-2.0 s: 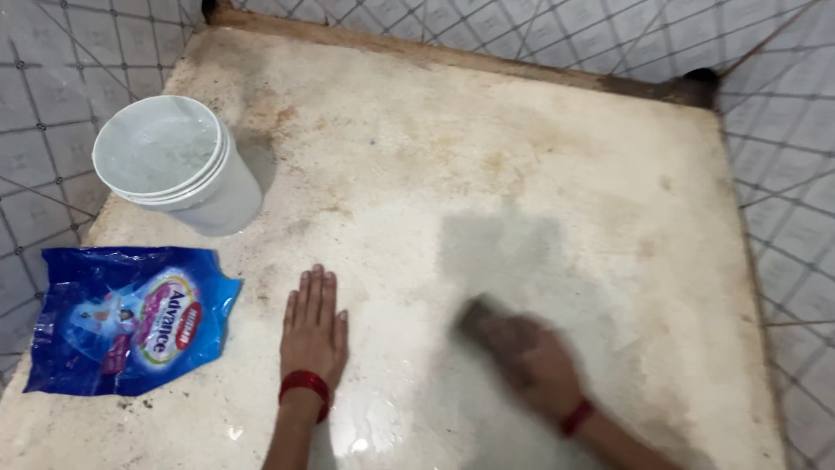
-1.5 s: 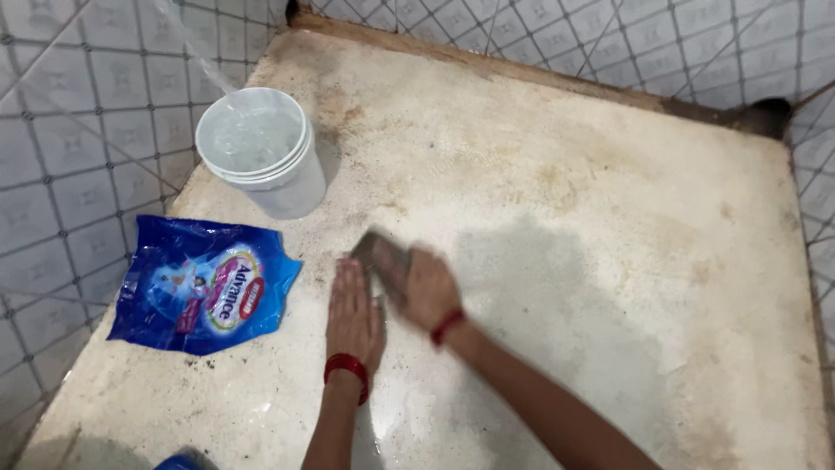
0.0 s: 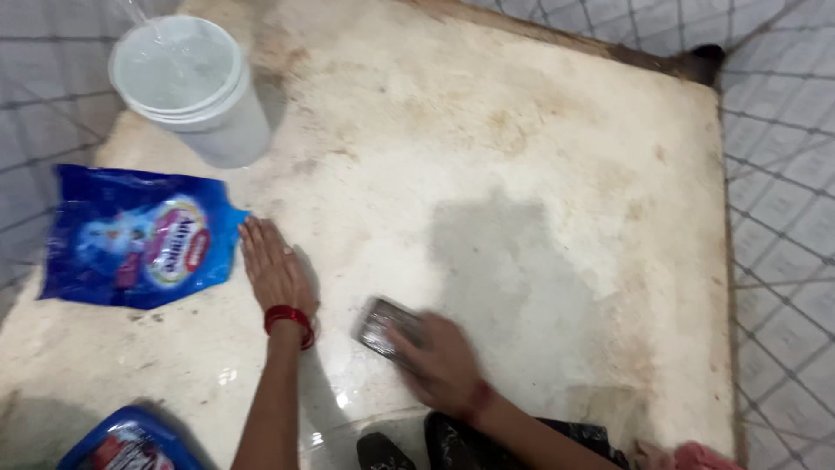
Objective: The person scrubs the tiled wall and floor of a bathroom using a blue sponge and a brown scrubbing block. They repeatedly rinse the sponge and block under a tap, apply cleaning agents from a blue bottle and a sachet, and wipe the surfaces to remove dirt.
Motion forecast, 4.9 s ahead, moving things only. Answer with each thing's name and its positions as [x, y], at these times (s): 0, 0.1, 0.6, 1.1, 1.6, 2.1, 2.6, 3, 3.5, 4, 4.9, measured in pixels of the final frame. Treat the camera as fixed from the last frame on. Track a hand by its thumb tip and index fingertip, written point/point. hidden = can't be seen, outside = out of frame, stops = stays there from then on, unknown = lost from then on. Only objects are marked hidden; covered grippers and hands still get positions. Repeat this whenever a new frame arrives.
brown scrubbing block: [394, 333] [498, 326] [415, 308] [576, 328] [622, 297] [542, 211] [531, 394] [593, 409] [645, 368] [680, 273] [553, 292]
small white bucket: [192, 90] [192, 90] [192, 90] [192, 90] [192, 90] [192, 90] [192, 90] [192, 90] [192, 90] [192, 90] [177, 77]
left hand: [292, 252]/[268, 219] [303, 253]/[278, 218] [319, 261]/[306, 223] [315, 262]/[299, 225] [329, 253]/[312, 214] [324, 241]/[308, 204] [332, 241]/[318, 204] [533, 294]/[525, 252] [542, 289]/[538, 249] [543, 314]/[536, 270] [100, 76]/[103, 76]
right hand: [392, 358]/[382, 323] [499, 335]/[481, 313] [427, 321]/[424, 290] [585, 338]/[584, 347] [610, 322]/[642, 286] [525, 245]/[551, 208] [523, 413]/[530, 375] [566, 438]/[593, 397] [614, 398]/[636, 358] [626, 286]/[667, 254] [221, 128]/[187, 68]

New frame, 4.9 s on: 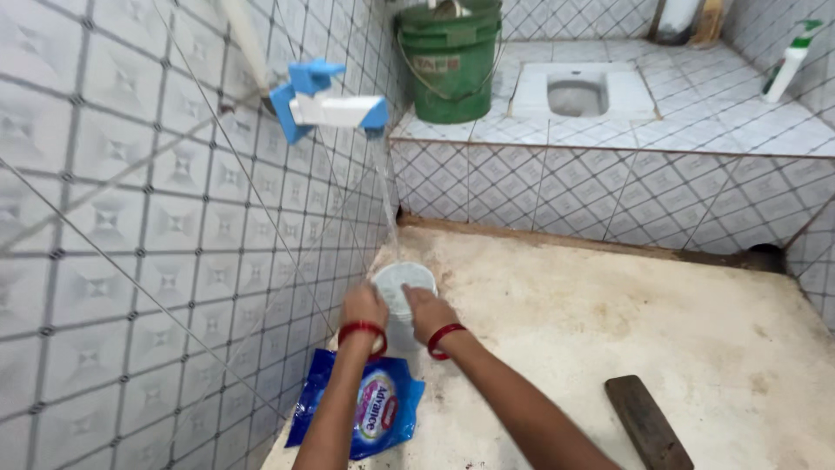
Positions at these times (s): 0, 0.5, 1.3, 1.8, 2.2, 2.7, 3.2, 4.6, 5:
small white bucket: [404, 292] [416, 339] outside outside [524, 412] [457, 310] [417, 304] stops
blue detergent sachet: [365, 405] [342, 392] [368, 390] [371, 402] stops
blue tap handle: [314, 74] [314, 74] [314, 74] [314, 74] [314, 74] [314, 74] [326, 59] hidden hidden
left hand: [377, 295]/[375, 294] [380, 435]/[353, 399] [420, 457]/[415, 414] outside/[500, 450] [495, 391]/[496, 387] [374, 192]/[357, 195] [394, 58]/[368, 65] outside outside
right hand: [419, 317]/[407, 287] [416, 367]/[426, 362] outside outside [531, 454]/[541, 453] [447, 335]/[444, 313] [424, 246]/[439, 243] outside outside

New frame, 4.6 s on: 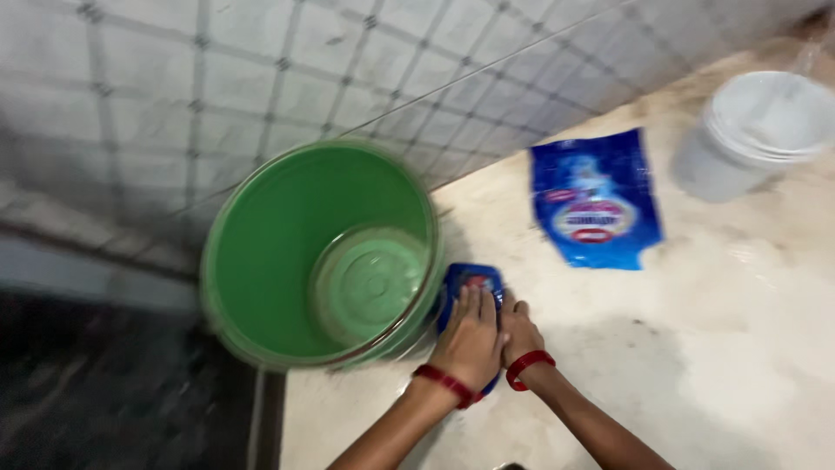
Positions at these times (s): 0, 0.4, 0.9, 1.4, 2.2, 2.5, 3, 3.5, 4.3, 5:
brown scrubbing block: outside outside outside outside outside outside outside outside [740, 465] outside
blue Harpic cleaner bottle: [471, 307] [513, 269] [507, 276] stops
blue soap bar: hidden outside outside [377, 435] [384, 408] [399, 427] [421, 388] hidden hidden hidden
beige soap dish: hidden outside outside [396, 456] [399, 433] [417, 444] [434, 393] hidden hidden hidden
left hand: [505, 335]/[484, 294] outside outside/[319, 451] outside/[360, 400] outside/[347, 392] outside/[369, 402] [651, 394]/[663, 366] [713, 392]/[737, 361] [703, 379]/[738, 354] [718, 378]/[756, 355]
right hand: [499, 330]/[509, 290] [476, 333]/[501, 285] [412, 431]/[393, 392] outside/[380, 414] [435, 455]/[369, 458] [462, 450]/[413, 424] [776, 435]/[821, 421] outside [742, 465]/[738, 454] outside

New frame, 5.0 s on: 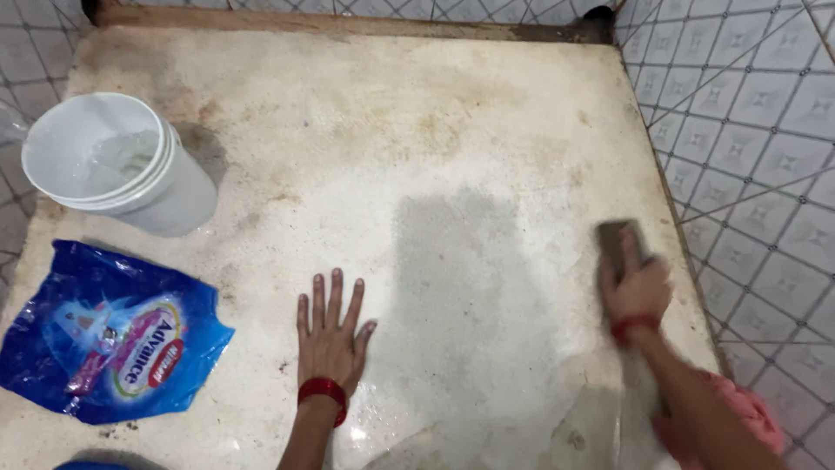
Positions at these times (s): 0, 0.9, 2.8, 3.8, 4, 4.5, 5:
brown scrubbing block: [621, 255] [501, 351] [590, 265] [345, 190] [557, 168] [543, 240] [628, 257]
left hand: [372, 321]/[359, 280] [385, 312]/[371, 271] [358, 299]/[344, 262] [326, 285]/[292, 253] [335, 286]/[297, 256] [375, 290]/[364, 248] [462, 269]/[461, 230]
right hand: [602, 261]/[625, 230] [501, 378]/[487, 343] [567, 269]/[592, 233] [347, 196]/[360, 194] [555, 182]/[560, 144] [540, 249]/[545, 252] [620, 271]/[639, 276]

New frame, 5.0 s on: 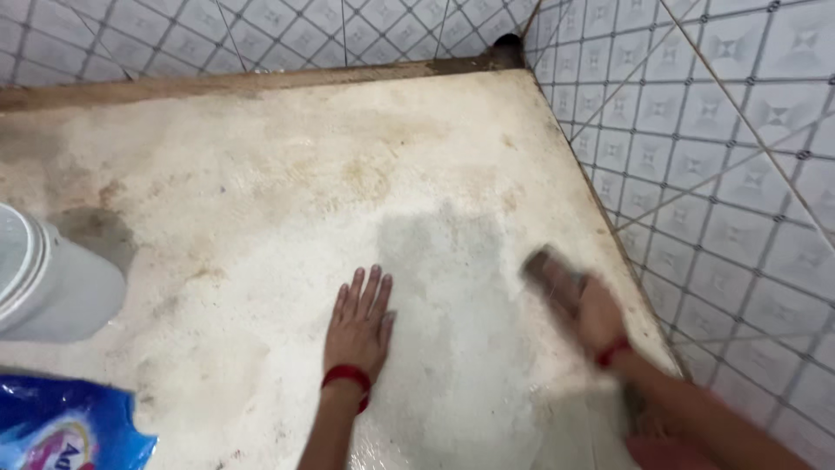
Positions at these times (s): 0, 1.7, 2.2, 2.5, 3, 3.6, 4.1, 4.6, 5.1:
brown scrubbing block: [553, 278] [602, 315] [432, 408] [307, 347] [266, 313] [230, 203] outside outside outside
blue detergent sachet: [68, 426] [68, 426] [68, 426] [68, 426] [156, 346] outside stops
left hand: [394, 313]/[388, 274] [410, 324]/[393, 284] [291, 409]/[276, 369] [182, 446]/[153, 409] [245, 357]/[228, 341] [74, 443]/[89, 410] unknown
right hand: [549, 291]/[570, 292] [587, 318]/[597, 308] [439, 421]/[414, 386] [314, 370]/[296, 329] [272, 337]/[251, 288] [223, 233]/[223, 181] outside outside outside

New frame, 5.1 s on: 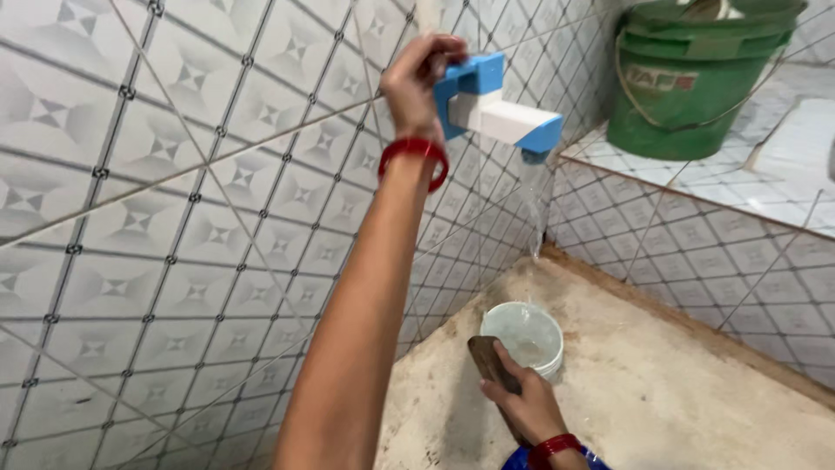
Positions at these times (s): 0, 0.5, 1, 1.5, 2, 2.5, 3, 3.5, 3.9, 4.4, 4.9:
brown scrubbing block: [496, 372] [457, 351] [411, 366] [422, 374] [379, 440] [480, 424] outside outside [593, 330] outside [829, 453]
left hand: [418, 42]/[443, 50] [410, 357]/[406, 358] [347, 387]/[339, 394] [346, 413]/[341, 422] [368, 421]/[357, 425] [440, 437]/[424, 419] outside/[524, 449] outside/[552, 430] [548, 464]/[533, 424] outside/[532, 417] outside/[543, 411]
right hand: [482, 384]/[496, 341] [449, 368]/[448, 339] [395, 372]/[403, 353] [411, 383]/[427, 375] [374, 425]/[386, 416] [483, 455]/[473, 420] outside outside [589, 345]/[598, 318] outside [821, 466]/outside

